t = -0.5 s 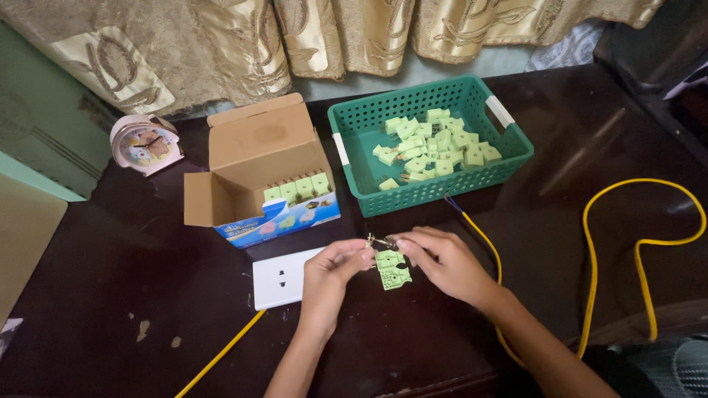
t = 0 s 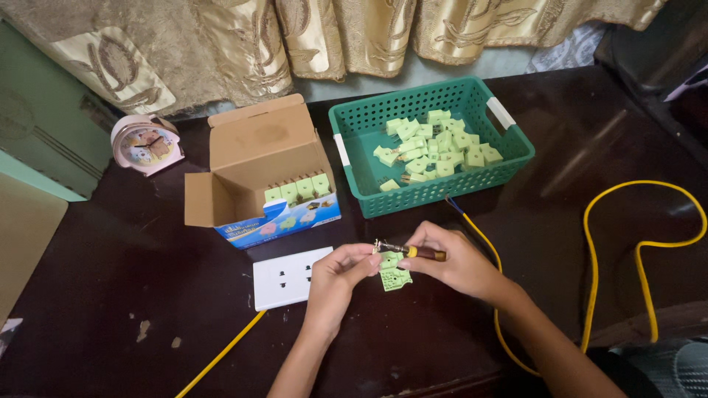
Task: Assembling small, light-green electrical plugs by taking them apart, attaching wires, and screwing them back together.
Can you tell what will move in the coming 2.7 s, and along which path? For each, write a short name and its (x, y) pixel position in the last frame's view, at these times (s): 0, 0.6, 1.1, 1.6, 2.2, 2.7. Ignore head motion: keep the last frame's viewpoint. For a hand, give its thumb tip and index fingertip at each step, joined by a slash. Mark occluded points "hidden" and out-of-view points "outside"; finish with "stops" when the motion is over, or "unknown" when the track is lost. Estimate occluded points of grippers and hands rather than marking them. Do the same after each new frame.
right hand: (401, 267)/(410, 258) (401, 272)/(409, 251) (406, 252)/(402, 261) (404, 267)/(415, 257) (406, 249)/(412, 267) (402, 269)/(401, 247)

